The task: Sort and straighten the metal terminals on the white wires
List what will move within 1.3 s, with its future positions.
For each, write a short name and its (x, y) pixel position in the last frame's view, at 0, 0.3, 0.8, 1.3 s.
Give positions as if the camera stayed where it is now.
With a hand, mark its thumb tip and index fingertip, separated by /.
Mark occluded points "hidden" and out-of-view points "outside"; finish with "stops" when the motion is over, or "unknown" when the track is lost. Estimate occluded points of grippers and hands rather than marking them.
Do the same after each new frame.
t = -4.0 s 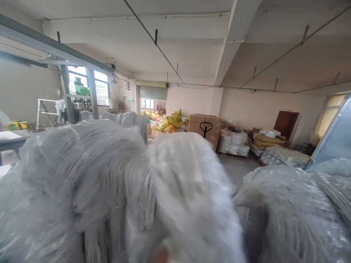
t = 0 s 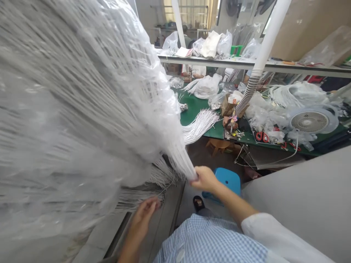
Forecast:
large bundle of white wires with plastic wrap: (115, 95) (126, 103) (119, 119) (121, 110)
left hand: (154, 202)/(155, 199) (181, 170)/(188, 178) unknown
right hand: (190, 183)/(193, 179) (196, 192)/(193, 187) (153, 155)/(157, 134) (166, 142)/(164, 136)

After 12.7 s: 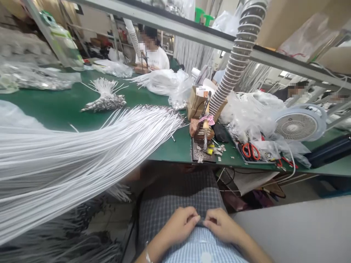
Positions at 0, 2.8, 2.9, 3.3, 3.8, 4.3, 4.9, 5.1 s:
small bunch of white wires with metal terminals: hidden (139, 98) (124, 92) (137, 96) (161, 143) (171, 188) (168, 191) (172, 187)
left hand: (200, 217)/(200, 224) (138, 93)/(139, 101) (114, 76)/(130, 93) (152, 105)/(150, 101) (179, 156)/(180, 150) (179, 192)/(183, 202) (180, 196)/(181, 202) (182, 194)/(181, 197)

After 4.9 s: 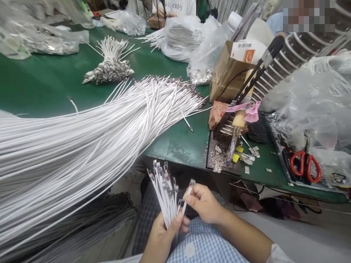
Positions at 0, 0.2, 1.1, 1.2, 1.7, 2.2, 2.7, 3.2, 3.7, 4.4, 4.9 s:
small bunch of white wires with metal terminals: (169, 203) (175, 197) (181, 195) (183, 195) (185, 196) (184, 200) (186, 201) (185, 202) (184, 203) (181, 200) (183, 199)
left hand: (183, 213)/(184, 216) (186, 209)/(186, 208) (189, 208)/(190, 210) (190, 209)/(191, 209) (193, 209)/(193, 204) (192, 213)/(193, 209) (193, 216)/(193, 210) (192, 217)/(193, 209) (191, 214)/(192, 205) (187, 210)/(188, 204) (190, 210)/(190, 212)
right hand: (187, 198)/(187, 201) (195, 199)/(193, 203) (193, 194)/(191, 189) (194, 193)/(193, 190) (194, 199)/(197, 199) (193, 202)/(197, 203) (195, 203)/(197, 204) (195, 205)/(198, 208) (196, 210)/(198, 211) (199, 203)/(199, 207) (193, 208)/(196, 206)

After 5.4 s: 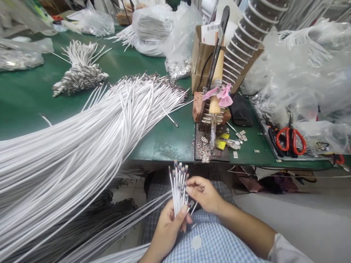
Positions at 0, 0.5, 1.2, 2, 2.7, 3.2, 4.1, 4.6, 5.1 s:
left hand: (186, 205)/(187, 209) (185, 203)/(186, 201) (185, 202)/(187, 199) (185, 201)/(183, 199) (187, 203)/(189, 199) (186, 204)/(187, 196) (185, 205)/(188, 198) (186, 205)/(190, 206) (185, 204)/(188, 198)
right hand: (187, 190)/(186, 189) (191, 191)/(190, 192) (190, 189)/(186, 190) (189, 191)/(189, 190) (190, 192)/(195, 194) (188, 190)/(191, 193) (186, 201)/(195, 200) (187, 194)/(195, 195) (190, 187)/(193, 193)

